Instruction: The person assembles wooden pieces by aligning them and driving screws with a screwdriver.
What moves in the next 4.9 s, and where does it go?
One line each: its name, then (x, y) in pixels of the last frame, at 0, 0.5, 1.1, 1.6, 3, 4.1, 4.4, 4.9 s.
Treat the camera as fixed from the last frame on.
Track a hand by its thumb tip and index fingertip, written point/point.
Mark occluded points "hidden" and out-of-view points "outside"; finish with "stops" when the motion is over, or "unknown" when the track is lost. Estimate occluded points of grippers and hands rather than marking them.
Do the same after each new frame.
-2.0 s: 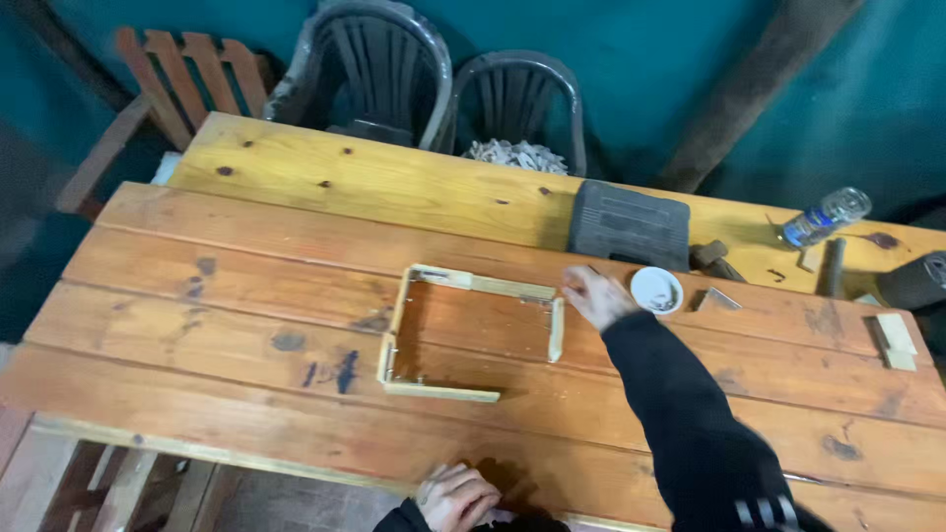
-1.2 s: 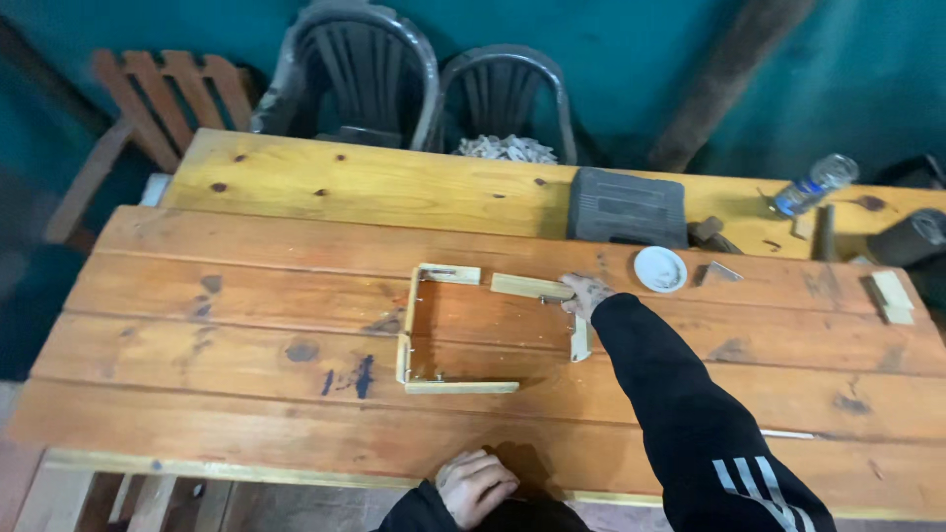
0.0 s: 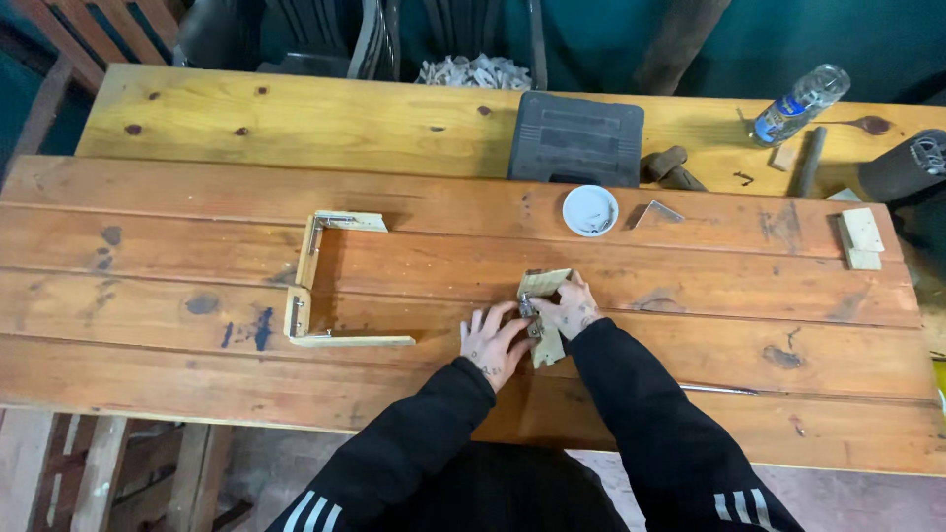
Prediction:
screwdriver with black and green handle: (695, 387) (695, 387) (683, 359) (605, 310) (591, 295) (584, 317) (592, 293) (553, 287)
right hand: (533, 301)/(540, 284) (564, 311)/(585, 286) (676, 371)/(664, 347) (628, 297)/(646, 295) (609, 289)/(618, 286) (603, 313)/(620, 312) (596, 288)/(653, 281) (575, 308)/(570, 298)

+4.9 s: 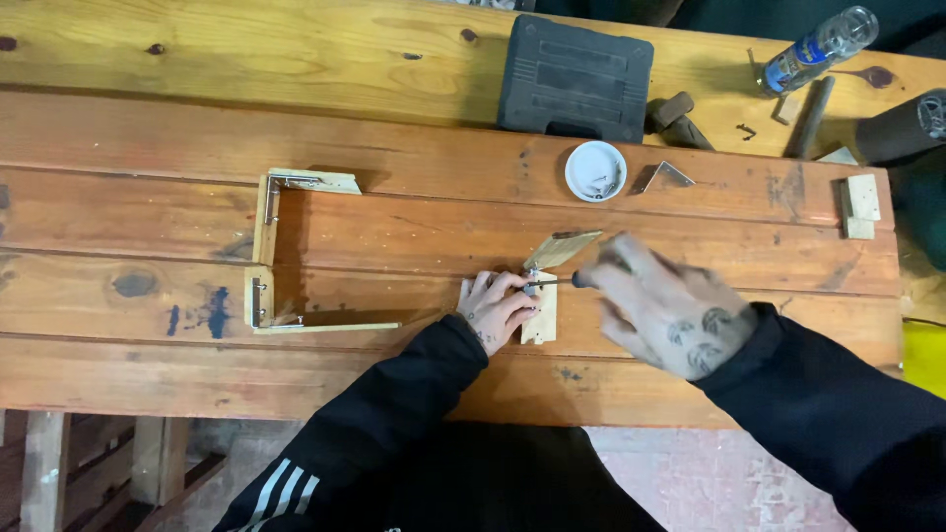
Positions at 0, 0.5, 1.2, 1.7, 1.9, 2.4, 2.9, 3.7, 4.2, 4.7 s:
screwdriver with black and green handle: (581, 279) (586, 271) (584, 289) (621, 302) (618, 304) (609, 308) (689, 310) (667, 307) stops
left hand: (537, 314)/(529, 307) (537, 312)/(530, 305) (537, 311)/(529, 306) (539, 311)/(529, 305) (538, 310)/(526, 306) (538, 312)/(527, 307) (540, 313)/(536, 290) (525, 316)/(523, 264) (523, 315)/(517, 251) (538, 309)/(526, 273)
right hand: (606, 305)/(601, 293) (620, 261)/(635, 249) (621, 297)/(597, 259) (626, 299)/(634, 282) (620, 303)/(627, 287) (624, 321)/(605, 288) (696, 317)/(696, 294) (530, 302)/(544, 301) (528, 295)/(534, 283) (620, 200)/(625, 196)

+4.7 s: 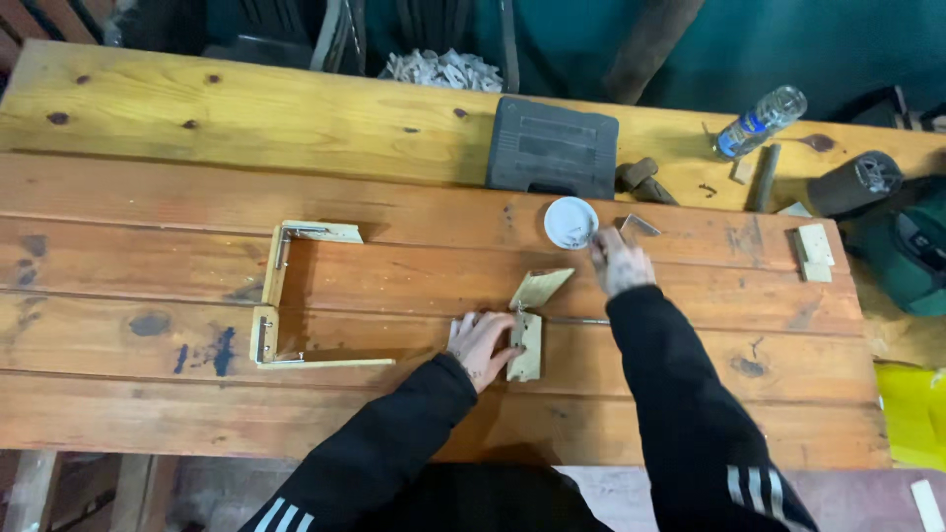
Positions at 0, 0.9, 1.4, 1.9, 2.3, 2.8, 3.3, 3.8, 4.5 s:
long wooden slat: (541, 287) (548, 322) (552, 342) (523, 385) (526, 382) (535, 386) (538, 390) (530, 388) (529, 390)
short wooden slat with holes: (525, 346) (527, 352) (479, 309) stops
metal L-bracket: (519, 316) (525, 320) (582, 317) (536, 333) stops
screwdriver with black and green handle: (597, 321) (597, 321) (597, 321) (597, 321) (650, 351) (715, 390) (876, 461) (887, 522) (820, 477)
left hand: (522, 348)/(510, 315) (521, 344)/(527, 336) (523, 361)/(523, 348) (527, 371)/(533, 355) (525, 371)/(535, 350) (544, 364)/(543, 354) (546, 357)/(551, 346) stops
right hand: (594, 249)/(598, 245) (537, 303)/(542, 305) (585, 323)/(588, 305) (539, 344)/(535, 341) (596, 320)/(599, 322) (667, 372)/(676, 354) (697, 360)/(710, 350) (644, 362)/(653, 353) (636, 356)/(643, 345)

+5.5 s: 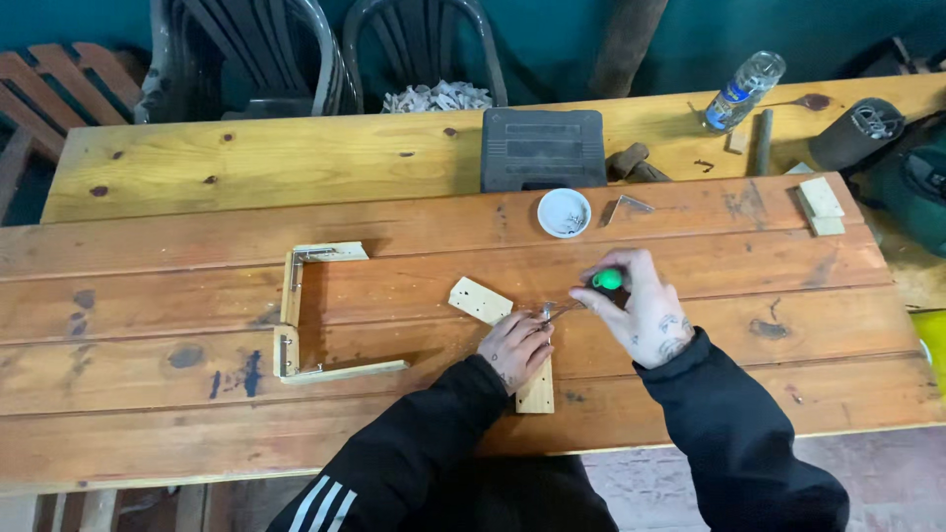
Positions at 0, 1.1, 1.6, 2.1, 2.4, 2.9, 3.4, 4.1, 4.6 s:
screwdriver with black and green handle: (582, 300) (587, 298) (593, 312) (593, 313) (591, 308) (579, 302) (554, 295) (553, 293) (644, 306)
left hand: (556, 347)/(553, 331) (554, 348)/(553, 331) (553, 346)/(552, 335) (553, 346)/(549, 337) (553, 346)/(553, 328) (556, 344)/(551, 330) (549, 335)/(546, 317) (548, 335)/(545, 311) (551, 336)/(539, 302)
right hand: (573, 295)/(599, 265) (592, 288)/(602, 263) (591, 296)/(601, 282) (591, 298)/(602, 289) (594, 297)/(605, 291) (587, 295)/(597, 286) (560, 301)/(577, 290) (592, 307)/(581, 299) (686, 312)/(678, 288)

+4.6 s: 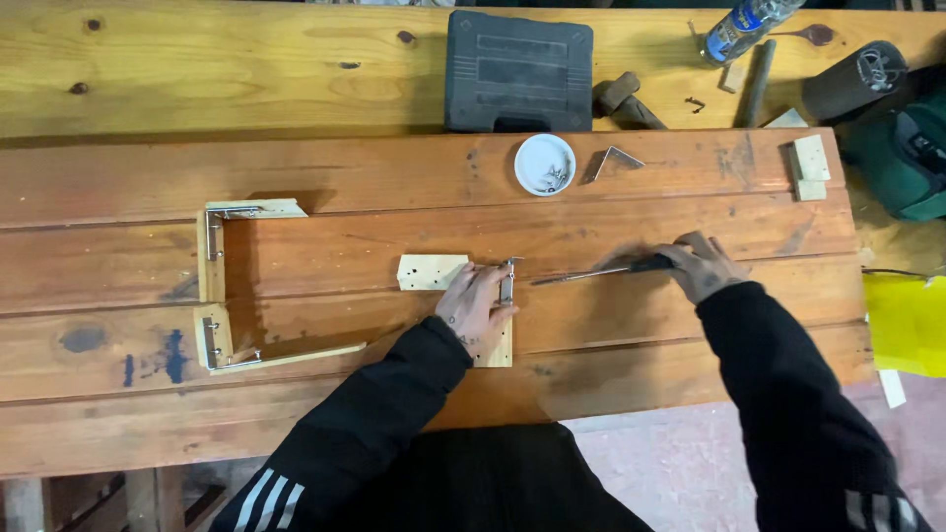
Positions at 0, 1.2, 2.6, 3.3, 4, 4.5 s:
metal L-bracket: (508, 276) (502, 266) (518, 272) (623, 197) (612, 204) (617, 184)
metal L-bracket: (612, 152) (612, 152) (612, 152) hidden hidden (622, 177)
left hand: (522, 302)/(511, 265) (503, 309)/(490, 258) (513, 294)/(513, 285) (494, 302)/(513, 287) stops
right hand: (661, 272)/(656, 247) (500, 283)/(515, 272) (525, 283)/(536, 269) (617, 198)/(621, 136) (617, 196)/(616, 173) (638, 179)/(640, 175)

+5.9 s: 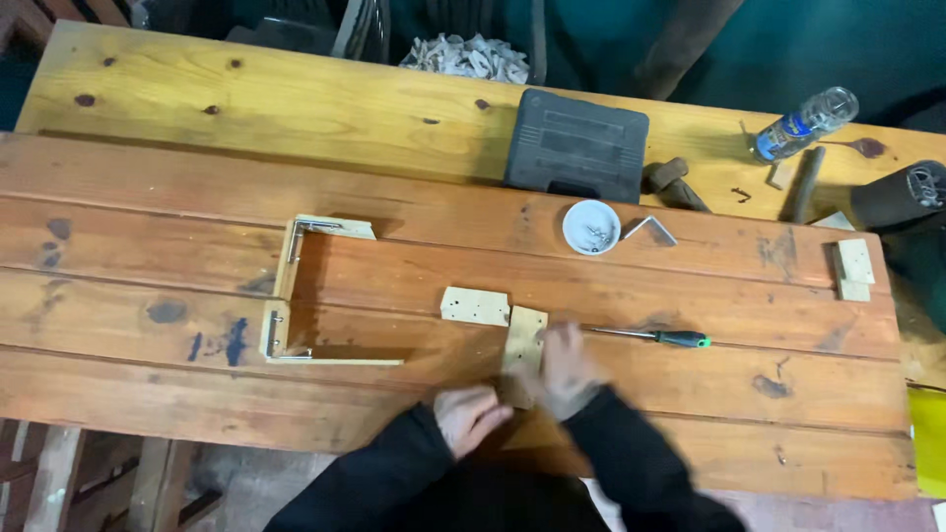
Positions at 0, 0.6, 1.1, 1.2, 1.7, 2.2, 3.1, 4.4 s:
long wooden slat: (522, 355) (491, 317) (460, 296) (464, 293) (810, 392) (805, 254) (792, 255) hidden
short wooden slat with holes: (475, 306) (475, 306) hidden hidden hidden (778, 274) hidden hidden
left hand: (505, 405)/(487, 413) (440, 464)/(428, 461) (445, 471)/(429, 466) (468, 479)/(451, 469) (591, 460)/(573, 453) (648, 443)/(633, 442) (663, 438)/(644, 437) (286, 436)/(387, 406)
right hand: (520, 361)/(540, 327) (503, 354)/(505, 317) (465, 324)/(475, 299) (476, 326)/(487, 297) (785, 404)/(805, 418) (787, 270)/(814, 270) (766, 269)/(799, 266) (527, 358)/(499, 332)

